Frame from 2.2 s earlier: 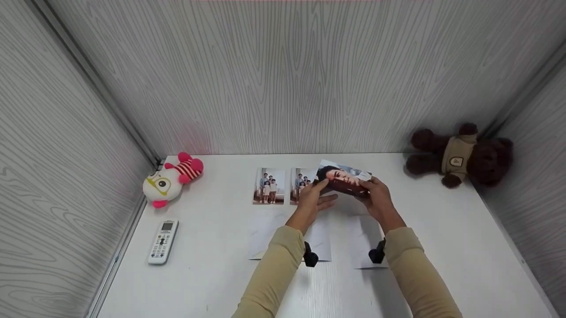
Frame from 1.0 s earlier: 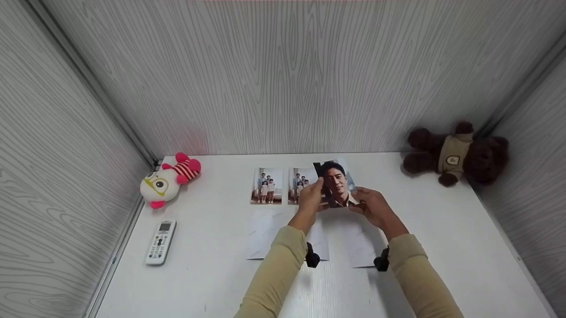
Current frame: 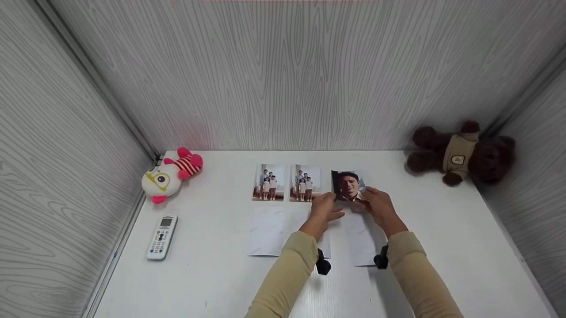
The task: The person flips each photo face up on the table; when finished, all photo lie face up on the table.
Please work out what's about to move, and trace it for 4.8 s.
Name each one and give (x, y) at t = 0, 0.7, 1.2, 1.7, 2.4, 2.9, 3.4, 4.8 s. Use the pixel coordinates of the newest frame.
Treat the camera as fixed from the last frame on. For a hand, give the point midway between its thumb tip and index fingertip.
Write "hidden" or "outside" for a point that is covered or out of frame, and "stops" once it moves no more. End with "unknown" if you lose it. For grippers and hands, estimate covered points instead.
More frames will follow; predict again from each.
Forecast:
photo of man in dark sweater: (267, 232) (267, 232) (267, 232) (267, 232) (263, 231) (266, 231) (273, 219) (265, 209)
left hand: (328, 190) (316, 185) (251, 190) (234, 209) (242, 214) (244, 213) (251, 206) (247, 197)
right hand: (359, 184) (365, 184) (327, 187) (288, 202) (282, 208) (277, 216) (283, 203) (279, 204)

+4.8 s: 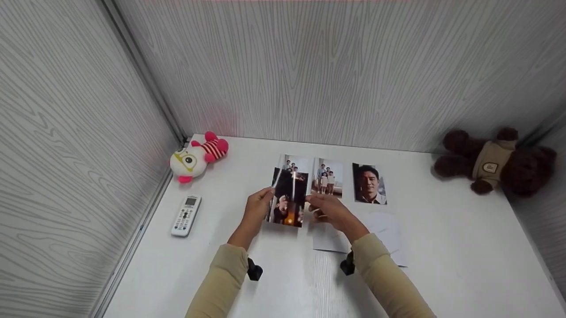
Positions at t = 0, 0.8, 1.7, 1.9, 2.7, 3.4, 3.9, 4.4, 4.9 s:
photo of man in dark sweater: (288, 198) (296, 195) (297, 202) (297, 201) (281, 201) (283, 215) (278, 217) stops
left hand: (271, 185) (280, 198) (274, 195) (272, 193) (268, 194) (275, 203) (262, 205) (258, 202) (285, 194)
right hand: (302, 195) (306, 190) (310, 189) (309, 192) (298, 202) (295, 210) (294, 212) (297, 208) (339, 197)

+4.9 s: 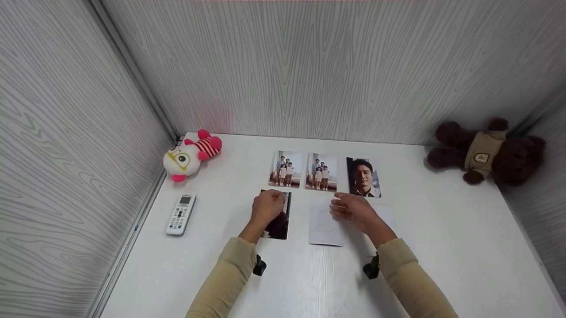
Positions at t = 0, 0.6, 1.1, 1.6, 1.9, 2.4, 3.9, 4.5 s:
autumn dog photo: (325, 223) (325, 223) (326, 221) (328, 220) (326, 219) (326, 215) (332, 206) (327, 195)
left hand: (280, 190) (303, 198) (304, 198) (308, 200) (311, 200) (308, 201) (313, 193) (315, 192)
right hand: (333, 191) (345, 199) (343, 197) (339, 200) (341, 198) (341, 198) (337, 193) (336, 188)

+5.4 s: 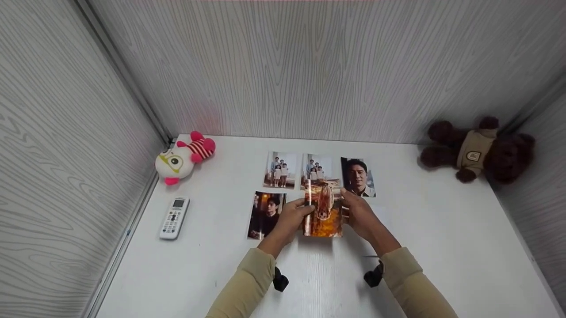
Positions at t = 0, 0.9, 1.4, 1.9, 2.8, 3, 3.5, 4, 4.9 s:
autumn dog photo: (323, 208) (331, 198) (326, 199) (324, 196) (318, 198) (316, 201) (319, 214) (319, 218) (314, 219)
left hand: (309, 198) (317, 205) (308, 202) (299, 194) (299, 193) (298, 191) (304, 198) (300, 200) (307, 200)
right hand: (333, 187) (346, 186) (346, 188) (337, 194) (331, 194) (328, 199) (328, 204) (332, 209) (329, 209)

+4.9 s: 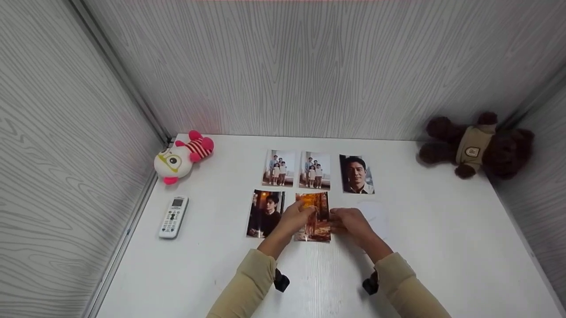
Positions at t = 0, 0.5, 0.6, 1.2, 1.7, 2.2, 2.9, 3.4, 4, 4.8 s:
close-up portrait photo of a man: (373, 223) (373, 223) (373, 223) (373, 223) (371, 227) (371, 225) (363, 220) (363, 211) (356, 207) (358, 204)
left hand: (305, 198) (329, 200) (335, 201) (347, 203) (347, 204) (351, 204) (339, 196) stops
right hand: (328, 207) (349, 196) (357, 193) (391, 197) (383, 202) (383, 201) (374, 197) (377, 193) (370, 190) (369, 187)

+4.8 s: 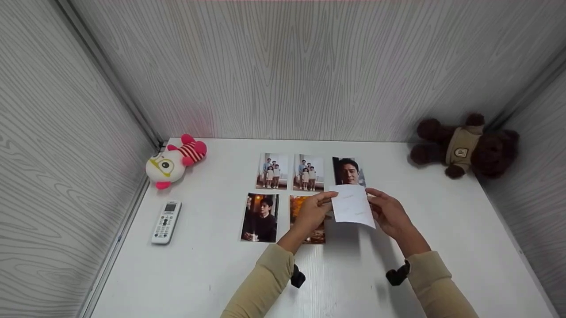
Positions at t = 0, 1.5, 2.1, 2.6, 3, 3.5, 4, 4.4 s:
close-up portrait photo of a man: (352, 206) (345, 203) (357, 227) (354, 204) (346, 194) (343, 204) (355, 210) (355, 217)
left hand: (333, 194) (330, 203) (344, 219) (327, 202) (325, 193) (326, 192) (336, 199) (336, 205)
right hand: (362, 188) (354, 193) (358, 191) (370, 187) (369, 189) (353, 199) (363, 201) (365, 207)

